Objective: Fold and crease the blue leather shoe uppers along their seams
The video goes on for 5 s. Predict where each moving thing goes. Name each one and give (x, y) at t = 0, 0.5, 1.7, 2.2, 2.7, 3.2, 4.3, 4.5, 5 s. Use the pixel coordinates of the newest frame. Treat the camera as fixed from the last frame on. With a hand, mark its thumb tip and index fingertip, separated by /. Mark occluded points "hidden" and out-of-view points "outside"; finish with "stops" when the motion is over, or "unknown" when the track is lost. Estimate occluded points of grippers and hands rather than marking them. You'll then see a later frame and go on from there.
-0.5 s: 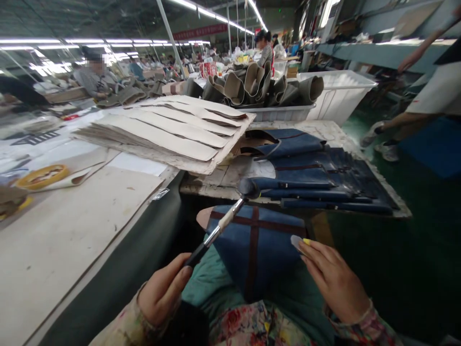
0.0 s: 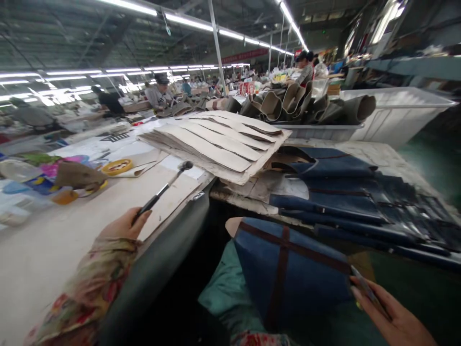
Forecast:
hammer with black handle: (157, 197) (149, 204) stops
blue leather shoe upper: (282, 269) (282, 263) (289, 86) (395, 151) (346, 151) (323, 150) stops
blue leather shoe upper: (331, 207) (331, 207) (331, 207) (331, 207) (331, 207) (302, 193) (327, 169) (285, 179) (242, 186)
flat creasing tool: (367, 290) (360, 275) hidden outside (376, 122) (329, 184) hidden hidden (340, 141)
left hand: (152, 212)/(146, 213) (208, 229)/(209, 221) unknown
right hand: (357, 293)/(353, 281) (350, 272)/(340, 270) unknown

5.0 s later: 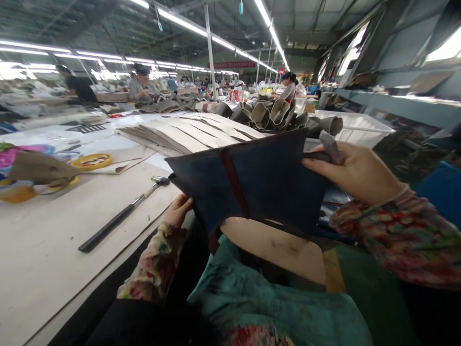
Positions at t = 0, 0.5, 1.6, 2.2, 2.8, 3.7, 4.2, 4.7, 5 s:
blue leather shoe upper: (245, 185) (278, 248) (276, 249) (273, 247) (274, 245) (274, 256) (274, 257) (274, 253) (276, 253)
flat creasing tool: (331, 149) (331, 219) (341, 300) (369, 276) (326, 256) (289, 246) (286, 245) (284, 243) (281, 237)
right hand: (305, 164)/(307, 160) (320, 223)/(332, 234) (343, 300)/(328, 280) (365, 281)/(362, 256) (329, 266)/(320, 253) (291, 253)/(285, 240) (287, 248)/(281, 241) (286, 247)/(280, 239) (286, 243)/(280, 234)

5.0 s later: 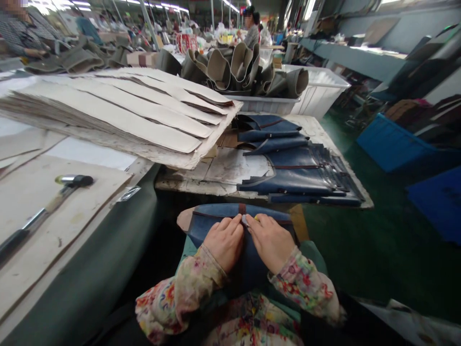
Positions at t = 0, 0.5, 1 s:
flat creasing tool: (248, 222) (287, 232) (300, 228)
left hand: (242, 235)/(243, 231) (245, 238)/(250, 223) (244, 238)/(247, 221)
right hand: (252, 229)/(247, 218) (292, 242)/(284, 227) (309, 237)/(298, 220)

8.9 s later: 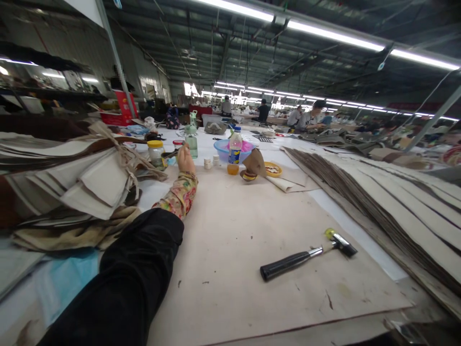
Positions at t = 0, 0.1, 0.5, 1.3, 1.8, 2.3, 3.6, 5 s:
glue bottle with green nozzle: hidden hidden (219, 202) (275, 234) (271, 230) outside hidden hidden
olive gray rag: hidden hidden (219, 158) (279, 193) (285, 211) hidden (310, 281) (310, 281)
left hand: (186, 147)/(189, 144) (184, 141)/(189, 139) (210, 135)/(218, 131) (282, 213)/(272, 172) (278, 206)/(282, 203) unknown

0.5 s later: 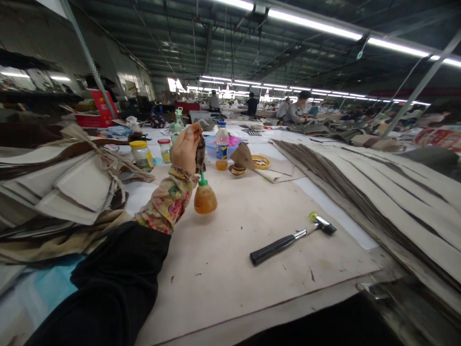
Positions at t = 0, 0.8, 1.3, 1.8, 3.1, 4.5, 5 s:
glue bottle with green nozzle: (205, 197) (257, 221) (255, 218) (299, 345) hidden hidden hidden
olive gray rag: (200, 154) (257, 183) (263, 199) hidden (287, 258) stops
left hand: (190, 131)/(198, 127) (263, 201)/(253, 163) (259, 195)/(263, 193) unknown

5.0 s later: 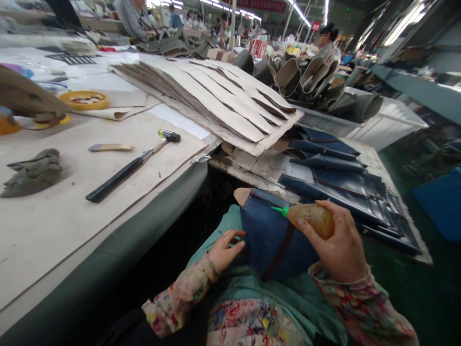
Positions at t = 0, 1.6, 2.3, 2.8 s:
blue leather shoe upper: (281, 236) (290, 235) (290, 236) (299, 236)
glue bottle with green nozzle: (310, 220) (374, 263) (407, 285) (419, 286)
left hand: (245, 243)/(246, 236) (251, 247)/(248, 241) (257, 249)/(252, 244) (291, 276)/(289, 254)
right hand: (299, 221)/(315, 201) (362, 265)/(395, 252) (393, 286)/(439, 279) (456, 290)/(421, 269)

